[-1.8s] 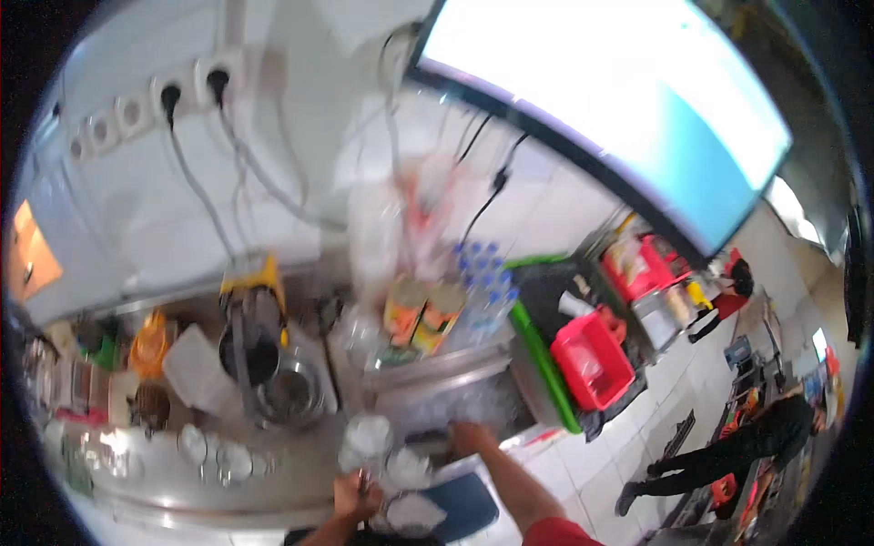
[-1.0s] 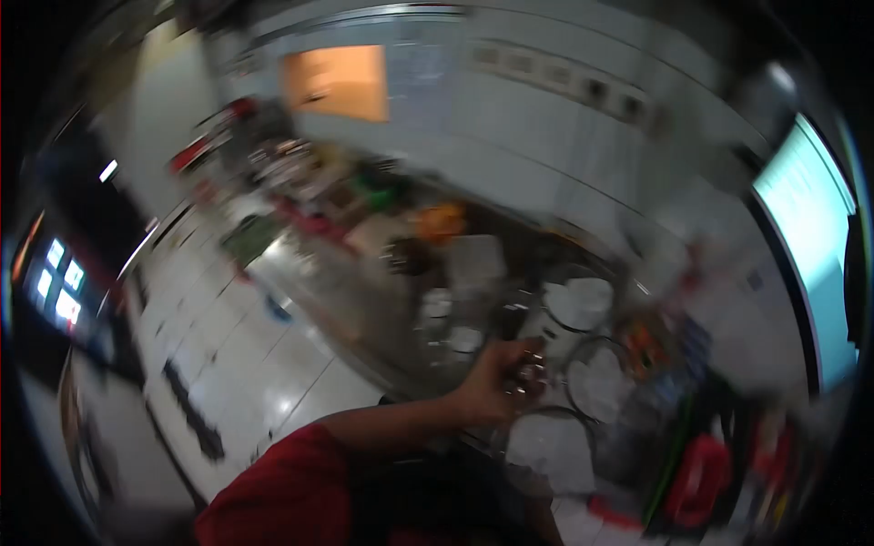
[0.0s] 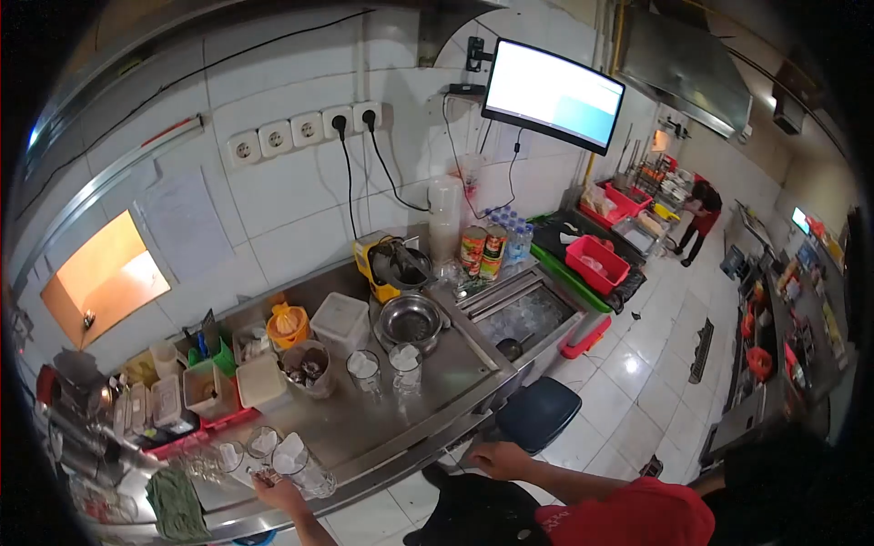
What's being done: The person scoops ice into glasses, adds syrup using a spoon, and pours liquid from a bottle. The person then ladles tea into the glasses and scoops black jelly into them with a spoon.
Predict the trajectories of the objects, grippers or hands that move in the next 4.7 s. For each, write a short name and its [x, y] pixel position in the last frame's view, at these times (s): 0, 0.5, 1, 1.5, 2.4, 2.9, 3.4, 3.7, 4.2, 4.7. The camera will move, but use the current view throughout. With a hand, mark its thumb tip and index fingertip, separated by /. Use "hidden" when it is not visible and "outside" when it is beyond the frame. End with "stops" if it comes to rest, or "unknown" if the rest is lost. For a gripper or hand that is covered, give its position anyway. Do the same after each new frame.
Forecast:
three glass mugs with ice: [270, 459] [253, 441] [241, 442] [242, 438] [236, 434] stops
two glass mugs with ice: [385, 369] [385, 369] [385, 369] [383, 370] [308, 426] [308, 425] [293, 426] [310, 424] stops
two empty glass mugs: [199, 461] [199, 461] [199, 461] [199, 461] [206, 463] [210, 458] [127, 483] [128, 491] [130, 493] hidden
left hand: [268, 472]/[258, 468] [261, 455]/[260, 453] [252, 447]/[247, 451] [274, 453]/[255, 446] [220, 470]/[210, 469] [215, 469]/[208, 477] [142, 490]/[135, 490] [135, 495]/[129, 495] [129, 496]/[124, 506] [244, 506]/[245, 480]
right hand: [476, 463]/[470, 457] [433, 454]/[431, 449] [385, 415]/[407, 391] [367, 397]/[379, 395] [292, 443]/[301, 446] [290, 460]/[305, 441] [279, 465]/[288, 441] [291, 462]/[303, 437] [283, 463]/[303, 440] [274, 461]/[295, 439]

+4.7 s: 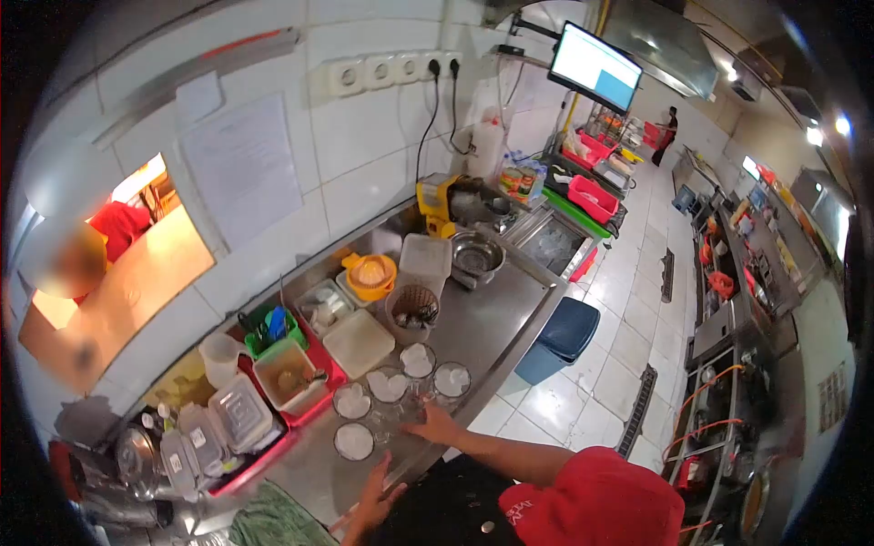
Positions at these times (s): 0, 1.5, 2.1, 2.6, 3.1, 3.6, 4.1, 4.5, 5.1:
three glass mugs with ice: [365, 409] [363, 407] [295, 475] [276, 475] [247, 494] [247, 494] [247, 494] [247, 494] [252, 503]
two glass mugs with ice: [434, 374] [434, 372] [380, 440] [340, 438] stops
clear plastic lid with label: [201, 437] [201, 437] [201, 437] [201, 437] [201, 437] [197, 441] [187, 443] [210, 409] [208, 436]
left hand: [405, 488]/[388, 459] [399, 410]/[387, 411] [341, 473]/[324, 467] [328, 479]/[301, 470] [321, 540]/[306, 519] [201, 487]/[181, 460] [202, 485]/[175, 458] [201, 491]/[170, 468] [291, 519]/[252, 505]
right hand: [403, 425]/[414, 393] [408, 420]/[412, 405] [372, 487]/[370, 465] [346, 479]/[340, 467] [370, 480]/[379, 472] [218, 449]/[194, 446] [202, 439]/[186, 439] [238, 411]/[221, 402] [220, 464]/[219, 450]

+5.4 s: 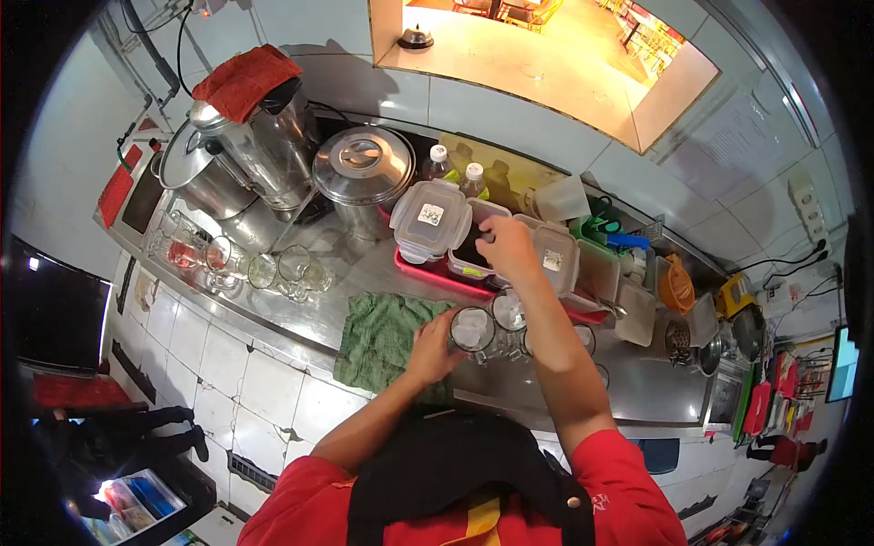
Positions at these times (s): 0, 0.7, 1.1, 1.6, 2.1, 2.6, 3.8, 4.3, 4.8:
three glass mugs with ice: [493, 328] [509, 328] [509, 328] [509, 328] [508, 331] [506, 322] stops
metal syrup ladle: [483, 239] [499, 234] [505, 233] [509, 231] [516, 223] [515, 224] [494, 310] [506, 277] [492, 247]
left hand: [464, 355]/[455, 310] [422, 306]/[430, 275] [429, 289]/[444, 262] [416, 322]/[420, 295] [464, 354]/[446, 319] [455, 329]/[443, 292] [413, 350]/[401, 321] [420, 343]/[412, 329] [498, 380]/[491, 348]
right hand: [476, 245]/[484, 235] [515, 219]/[511, 221] [535, 205]/[527, 210] [551, 191]/[540, 199] [561, 182]/[549, 192] [562, 182]/[550, 191] [505, 362]/[501, 353] [510, 359]/[505, 346] [503, 248]/[499, 243]

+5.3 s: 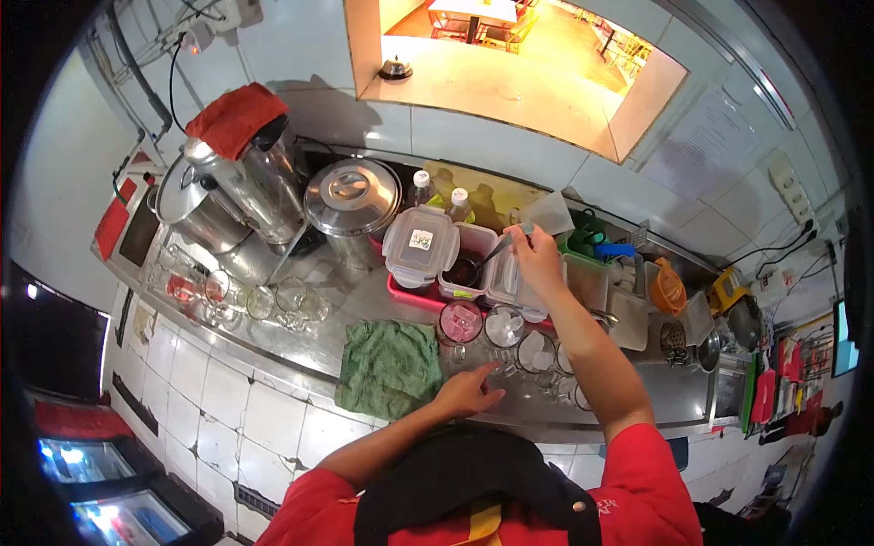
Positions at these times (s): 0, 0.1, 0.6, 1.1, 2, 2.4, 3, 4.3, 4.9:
metal syrup ladle: [486, 258] [490, 255] [499, 249] [516, 263] [521, 357] [507, 294] hidden hidden hidden
plastic bottle with yellow label: [460, 206] [460, 206] [460, 206] [460, 206] [460, 206] [460, 206] [462, 203] [518, 368] [463, 387]
white bottle cap: [459, 195] [459, 195] [459, 195] [459, 195] [459, 195] [459, 195] hidden [524, 334] [467, 369]
left hand: [500, 395]/[496, 361] [500, 395]/[497, 362] [487, 394]/[488, 372] [485, 394]/[486, 377] [475, 408]/[475, 393] [463, 405]/[468, 387] [466, 201]/[472, 187] [432, 381]/[413, 320] [485, 415]/[473, 368]
right hand: [513, 228]/[508, 234] [520, 221]/[513, 228] [533, 209]/[525, 218] [562, 224]/[550, 232] [520, 424]/[514, 411] [510, 369]/[504, 351] [519, 304]/[538, 279] [503, 409]/[524, 371] [514, 419]/[516, 366]

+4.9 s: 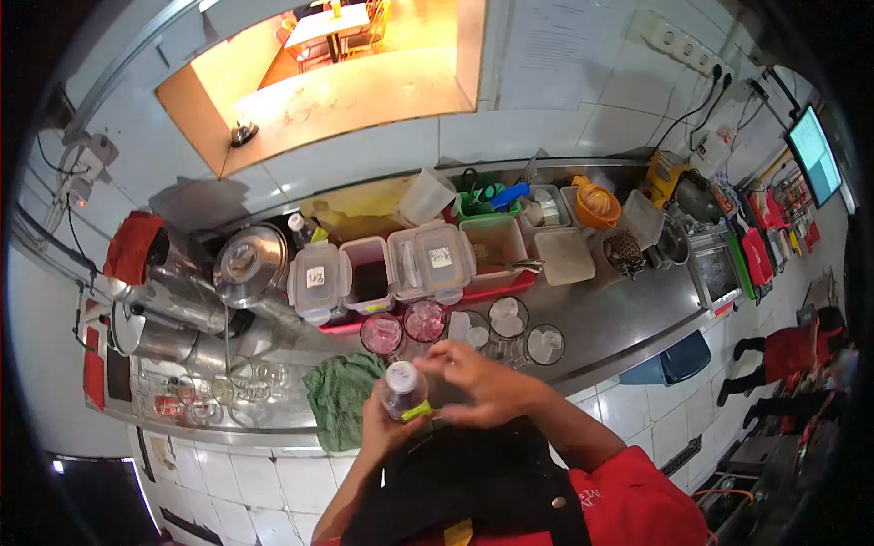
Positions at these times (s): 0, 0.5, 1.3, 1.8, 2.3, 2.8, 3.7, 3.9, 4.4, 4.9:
plastic bottle with yellow label: [406, 394] [409, 427] [385, 430] [402, 428] [378, 406] [368, 406] [380, 403] [380, 402] [376, 405] [377, 410]
white bottle cap: [400, 377] [426, 411] [390, 418] [420, 382] [464, 384] [484, 385] stops
long-handled metal ladle: hidden hidden hidden hidden hidden hidden [505, 249] [502, 251] [497, 254] [471, 262]
left hand: [431, 414]/[403, 374] [416, 456]/[416, 414] [370, 466]/[416, 432] [382, 459]/[403, 417] [385, 429]/[375, 384] [391, 425]/[374, 382] [379, 421]/[374, 382] [373, 420]/[373, 381] [368, 426]/[369, 386] [371, 429]/[368, 390]
right hand: [442, 413]/[422, 361] [418, 398]/[427, 396] [407, 418]/[381, 433] [425, 402]/[411, 387] [489, 402]/[490, 389] [517, 301]/[518, 286] [503, 244]/[511, 243] [501, 248]/[508, 247] [497, 251]/[497, 246] [473, 268]/[473, 264]

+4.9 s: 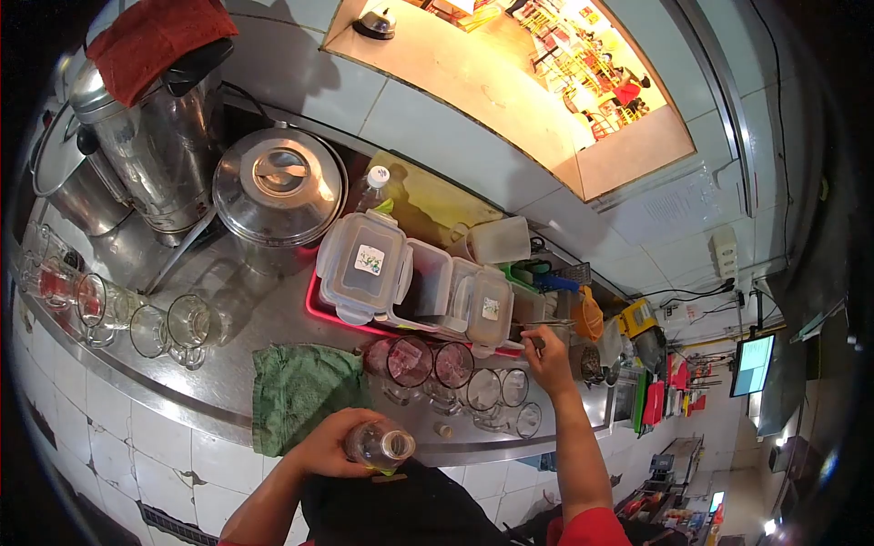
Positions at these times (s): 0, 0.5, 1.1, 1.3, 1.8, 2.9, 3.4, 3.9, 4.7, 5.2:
plastic bottle with yellow label: [380, 446] [381, 446] [402, 449] [401, 448] [433, 457] [415, 452] [444, 439] [477, 408] [479, 406] [483, 404]
long-handled metal ladle: [526, 333] [542, 332] [575, 324] [572, 326] [578, 328] [592, 343] [600, 374] [575, 394] stops
left hand: [377, 470]/[384, 424] [380, 473]/[389, 424] [394, 471]/[406, 422] [394, 473]/[407, 424] [418, 485]/[435, 435] [420, 476]/[421, 433] [450, 464]/[442, 427] [462, 433]/[466, 395] [460, 427]/[469, 392] [461, 424]/[475, 391]
right hand: [526, 339]/[526, 335] [538, 360]/[542, 347] [561, 376]/[571, 358] [556, 377]/[566, 360] [564, 372]/[570, 358] [587, 379]/[592, 365] [619, 406]/[615, 395] [599, 382]/[588, 385] [600, 373]/[589, 376] [598, 374]/[587, 377]

